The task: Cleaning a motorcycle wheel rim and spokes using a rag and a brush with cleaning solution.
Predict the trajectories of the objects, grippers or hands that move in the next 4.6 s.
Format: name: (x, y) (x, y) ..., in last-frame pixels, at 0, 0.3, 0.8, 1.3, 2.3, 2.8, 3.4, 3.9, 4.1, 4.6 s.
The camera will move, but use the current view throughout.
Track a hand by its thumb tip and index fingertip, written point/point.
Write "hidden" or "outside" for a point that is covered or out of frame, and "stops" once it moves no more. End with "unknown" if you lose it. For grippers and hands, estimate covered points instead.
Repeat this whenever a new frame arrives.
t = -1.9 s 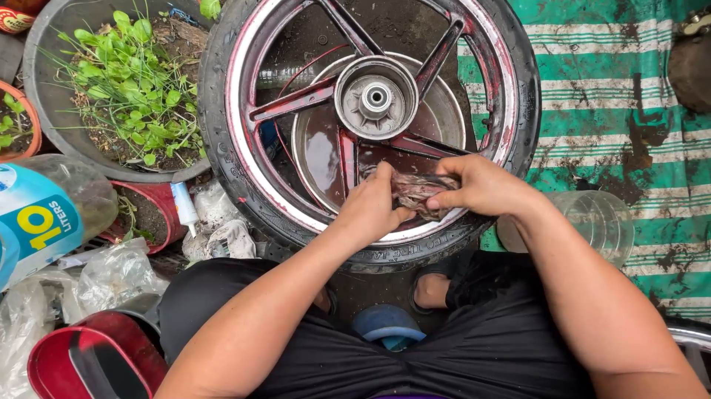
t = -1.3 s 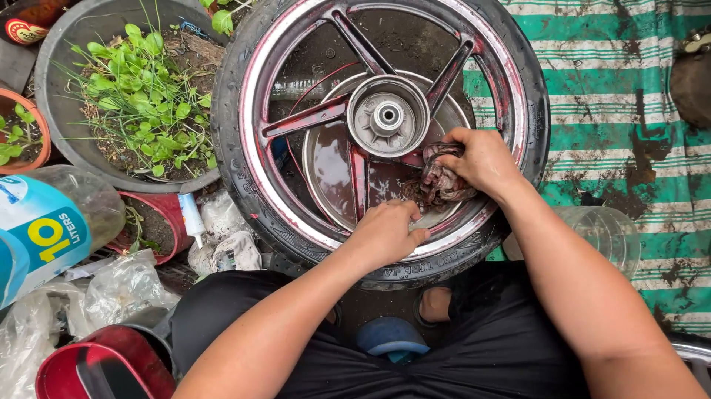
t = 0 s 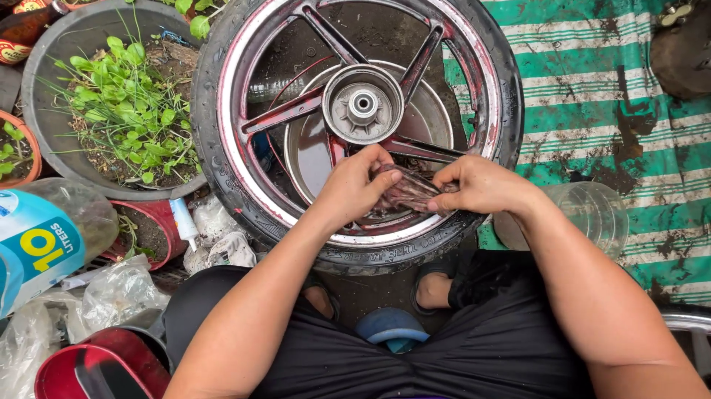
stained brown rag: (409, 190) (423, 182) (432, 156) (426, 175) (450, 162) (431, 173) (397, 188) (433, 185) (407, 174) (407, 176)
left hand: (401, 180)/(396, 177) (402, 211)/(399, 194) (398, 220)/(389, 206) (406, 222)/(404, 188) (396, 226)/(393, 212) (400, 208)/(392, 175) (369, 179)/(384, 183) (377, 196)/(381, 186) (366, 193)/(372, 183) (318, 153)/(322, 143)
right hand: (431, 209)/(451, 204) (454, 161)/(444, 153) (400, 186)/(396, 159) (428, 185)/(442, 167) (403, 164)/(405, 161) (431, 179)/(439, 182) (431, 200)/(419, 160) (463, 163)/(463, 162) (422, 181)/(420, 150) (424, 185)/(426, 165)

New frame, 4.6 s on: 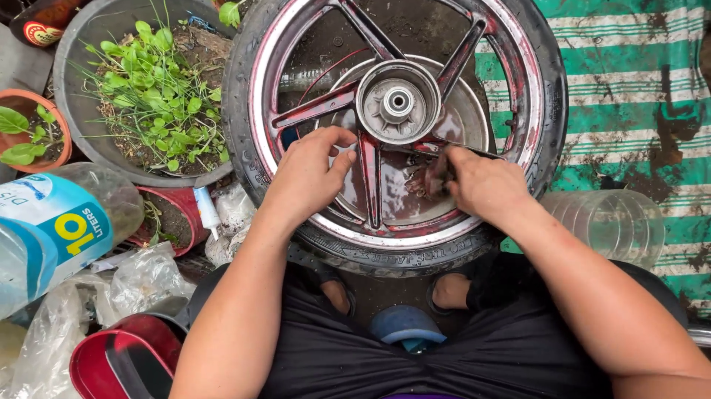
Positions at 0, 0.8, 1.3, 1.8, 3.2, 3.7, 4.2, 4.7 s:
stained brown rag: (435, 177) (365, 161) (368, 164) (366, 178) (458, 190) (433, 188) (450, 191) (427, 199)
left hand: (350, 153)/(353, 141) (337, 155)/(342, 143) (340, 166)/(341, 151) (348, 190)/(358, 162) (403, 208)/(405, 197) (419, 228)/(423, 204) (435, 206)/(421, 200) (420, 211)/(421, 184)
right hand: (452, 188)/(456, 167) (368, 195)/(368, 170) (359, 225)/(363, 195) (372, 211)/(374, 201) (501, 188)/(498, 188) (434, 223)/(437, 226) (476, 171)/(471, 161) (443, 197)/(441, 201)

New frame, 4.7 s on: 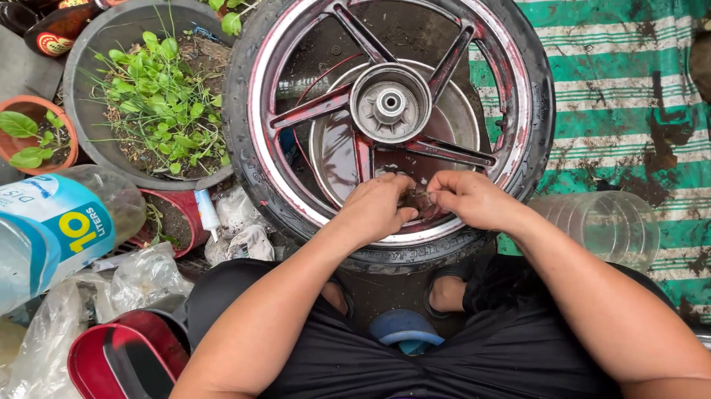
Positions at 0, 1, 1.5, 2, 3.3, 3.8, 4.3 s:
stained brown rag: (418, 201) (339, 122) (372, 127) (409, 173) (286, 55) (286, 93) (348, 149)
left hand: (411, 212)/(412, 186) (399, 222)/(390, 201) (384, 214)/(379, 191) (405, 251)/(400, 228) (405, 295)/(411, 276) (409, 292)/(411, 264) (396, 279)/(397, 255)
right hand: (434, 198)/(432, 203) (313, 107)/(308, 100) (372, 98)/(358, 84) (449, 181)/(457, 138) (239, 103)/(263, 36) (245, 157)/(249, 104) (270, 85)/(281, 34)

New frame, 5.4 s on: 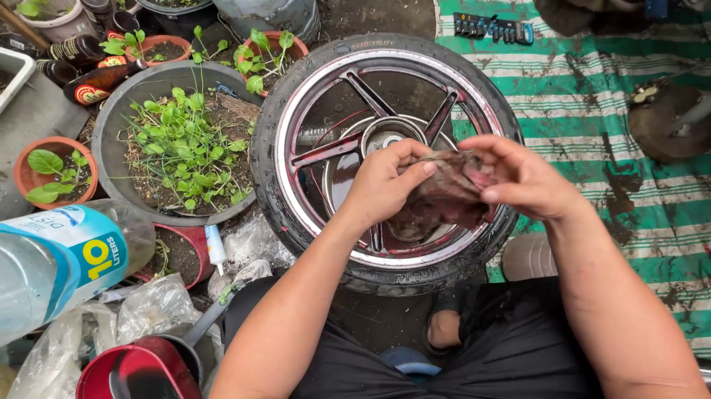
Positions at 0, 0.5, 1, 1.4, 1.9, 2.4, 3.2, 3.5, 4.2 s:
stained brown rag: (442, 193) (447, 202) (454, 206) (432, 205) (385, 121) (329, 89) (347, 129) (353, 94) (363, 105)
left hand: (431, 165)/(436, 157) (449, 215)/(434, 189) (434, 174)/(440, 169) (415, 169)/(410, 156) (411, 156)/(370, 145) (412, 186)/(383, 142) (404, 184)/(381, 139) (408, 176)/(385, 136) (405, 173)/(383, 135)
right hand: (485, 195)/(462, 146) (483, 195)/(448, 185) (480, 223)/(463, 206) (458, 205)/(447, 202) (359, 94)/(366, 91) (292, 119)/(309, 93) (321, 151)/(310, 144) (325, 113)/(333, 95) (353, 89)/(356, 75)

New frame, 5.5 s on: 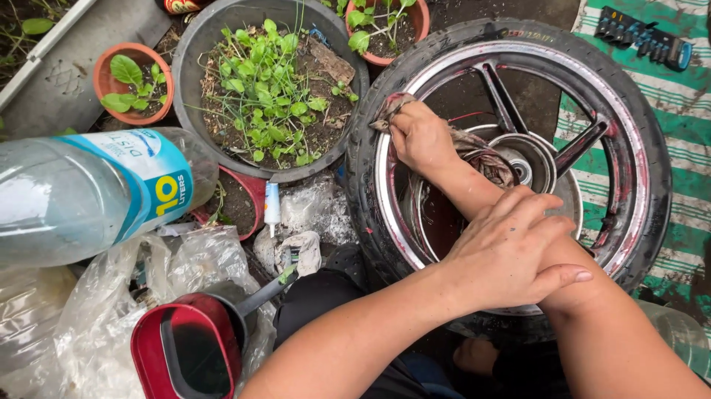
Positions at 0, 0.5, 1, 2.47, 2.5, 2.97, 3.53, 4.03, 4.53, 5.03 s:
stained brown rag: (461, 150) (460, 191) (463, 195) (468, 203) (469, 204) (459, 214) (459, 217) (519, 262) (652, 229) (533, 268)
left hand: (584, 277)/(568, 226) (587, 332)/(581, 277) (584, 330)/(579, 275) (407, 115)/(409, 113) (411, 118)/(412, 109) (440, 127)/(429, 126) (455, 139)/(451, 119) (477, 250)/(497, 207) (578, 239)/(588, 215) (474, 262)/(493, 250)
right hand: (393, 125)/(398, 133) (399, 226)/(388, 222) (402, 228)/(405, 228) (379, 196)/(388, 206) (377, 211)/(387, 220) (419, 275)/(426, 274) (449, 299)/(459, 295) (584, 272)/(562, 273) unknown

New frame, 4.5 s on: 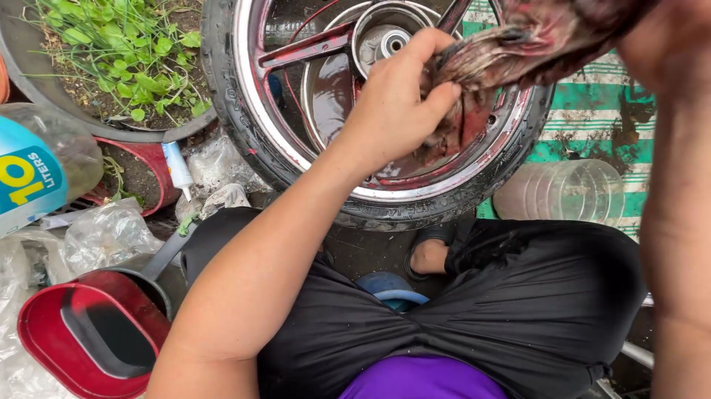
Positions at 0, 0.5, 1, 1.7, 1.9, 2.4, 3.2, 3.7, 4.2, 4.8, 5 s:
stained brown rag: (511, 55) (445, 153) (449, 141) (441, 139) (493, 111) (470, 96) (466, 115) (428, 115) (397, 133) (409, 155) (402, 139)
left hand: (447, 92)/(452, 62) (389, 164)/(407, 148) (395, 154)/(402, 138) (418, 145)/(432, 120) (428, 145)/(430, 115) (438, 154)/(440, 130) (416, 149)/(427, 130) (416, 146)/(414, 133) (399, 130)/(400, 117) (369, 133)/(368, 116) (391, 147)/(396, 133)

